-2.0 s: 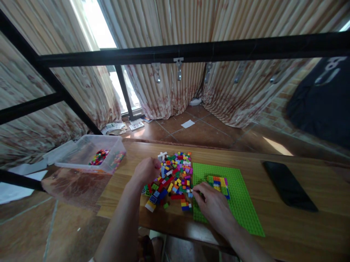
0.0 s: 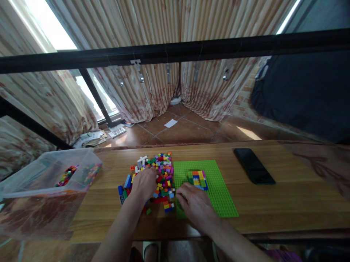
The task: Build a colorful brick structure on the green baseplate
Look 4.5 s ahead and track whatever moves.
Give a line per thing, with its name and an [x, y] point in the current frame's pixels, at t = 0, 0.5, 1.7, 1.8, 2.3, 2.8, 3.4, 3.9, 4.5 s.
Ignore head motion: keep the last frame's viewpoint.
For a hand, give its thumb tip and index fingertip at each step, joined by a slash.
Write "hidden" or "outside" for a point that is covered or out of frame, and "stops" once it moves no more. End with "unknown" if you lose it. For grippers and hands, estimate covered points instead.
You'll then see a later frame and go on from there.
long white brick: hidden hidden [214, 180] [210, 185] [207, 184] stops
left hand: [152, 177]/[155, 178] [153, 176]/[154, 175] [189, 174]/[189, 172] [189, 176]/[188, 170] [198, 181]/[193, 167] [204, 183]/[194, 166] [204, 180]/[195, 166] [159, 153]/[157, 150] [157, 155]/[156, 152]
right hand: [179, 194]/[177, 199] [181, 193]/[180, 199] [216, 186]/[211, 179] [213, 189]/[208, 182] [209, 190]/[204, 181] [209, 189]/[202, 180] [218, 179]/[214, 175] [202, 181]/[196, 180] [177, 188]/[172, 187]

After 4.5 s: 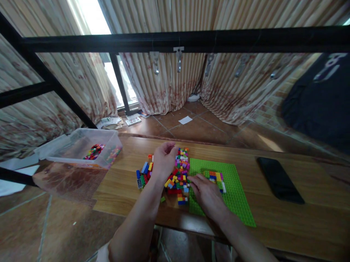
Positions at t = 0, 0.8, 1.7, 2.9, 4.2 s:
left hand: [179, 147]/[178, 145] [194, 161]/[196, 160] [205, 177]/[207, 177] [207, 182]/[209, 178] [189, 154]/[190, 150]
right hand: [192, 183]/[187, 181] [230, 177]/[230, 177] [223, 180]/[221, 180] [222, 179]/[220, 180] [238, 164]/[240, 169]

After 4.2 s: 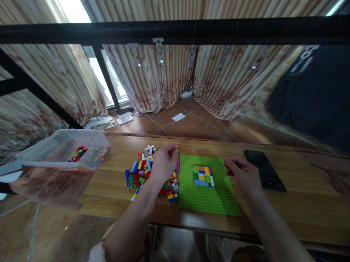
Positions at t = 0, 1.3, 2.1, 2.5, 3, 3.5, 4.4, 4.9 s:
dark green brick: hidden hidden [180, 158] [177, 155] [181, 161] [194, 172] [200, 177] [201, 175]
left hand: [177, 150]/[179, 147] [177, 153]/[179, 159] [181, 155]/[182, 154] [176, 154]/[180, 152] [182, 160]/[184, 158] [192, 171]/[194, 167] [197, 173]/[197, 167] [197, 177]/[195, 167]
right hand: [224, 158]/[226, 163] [180, 173]/[180, 170] [193, 163]/[190, 164] [176, 179]/[170, 177] [200, 167]/[192, 166] [222, 159]/[218, 158] [204, 182]/[204, 167] [205, 179]/[203, 171]

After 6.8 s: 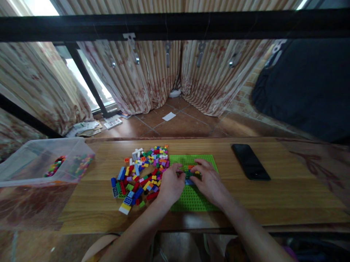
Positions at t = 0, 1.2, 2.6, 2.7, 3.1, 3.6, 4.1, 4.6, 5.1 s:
long red brick: [152, 195] [152, 195] hidden hidden hidden hidden [149, 199] [159, 187] [199, 174]
left hand: [183, 174]/[183, 166] [183, 174]/[183, 165] [187, 175]/[183, 165] [186, 174]/[183, 165] [186, 175]/[185, 168] [176, 162]/[177, 160] [119, 143]/[122, 141] [139, 145]/[140, 144] [181, 171]/[183, 171]
right hand: [193, 177]/[191, 174] [191, 180]/[191, 179] [201, 170]/[197, 170] [201, 170]/[197, 170] [200, 170]/[196, 171] [190, 166]/[189, 165] [156, 200]/[151, 200] [160, 189]/[158, 189] [205, 176]/[200, 176]

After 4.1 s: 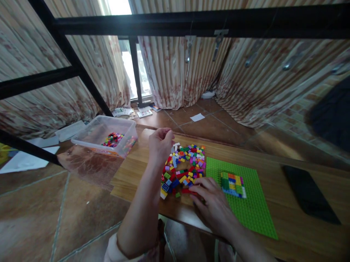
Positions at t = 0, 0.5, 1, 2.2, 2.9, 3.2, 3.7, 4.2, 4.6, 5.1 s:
long red brick: [187, 191] [200, 183] [244, 184] [231, 189] [233, 189] [233, 190] [234, 189] [236, 192] stops
left hand: [172, 132]/[174, 131] [190, 138]/[189, 137] [225, 175]/[226, 176] [223, 187]/[227, 180] [225, 188]/[227, 180] [222, 185]/[227, 180] [227, 187]/[223, 178] [220, 159]/[217, 158] [204, 146]/[203, 146] [198, 143]/[196, 142]
right hand: [194, 194]/[189, 192] [202, 186]/[199, 185] [254, 189]/[246, 186] [242, 191]/[240, 191] [243, 190]/[243, 188] [244, 190]/[244, 188] [242, 189]/[242, 188] [262, 178]/[258, 180] [219, 188]/[214, 190] [193, 188]/[187, 188]

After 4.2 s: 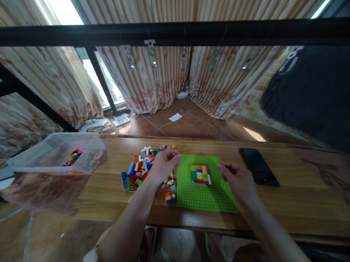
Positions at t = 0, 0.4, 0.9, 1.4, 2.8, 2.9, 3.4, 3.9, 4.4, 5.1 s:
small pale brick: hidden hidden hidden hidden [168, 183] [168, 183] [193, 180] [193, 181] [194, 180] hidden
left hand: [181, 156]/[181, 155] [164, 147]/[165, 146] [158, 146]/[158, 144] [156, 147]/[157, 147] [161, 184]/[164, 184] [161, 184]/[164, 185] [174, 173]/[177, 177] [191, 181]/[194, 175] [191, 180]/[194, 169] [195, 179]/[193, 171]
right hand: [218, 165]/[218, 167] [182, 183]/[179, 186] [161, 189]/[156, 191] [154, 188]/[149, 190] [171, 183]/[168, 185] [171, 182]/[168, 184] [196, 180]/[193, 180] [195, 183]/[193, 184] [198, 181]/[195, 183] [216, 176]/[207, 169]

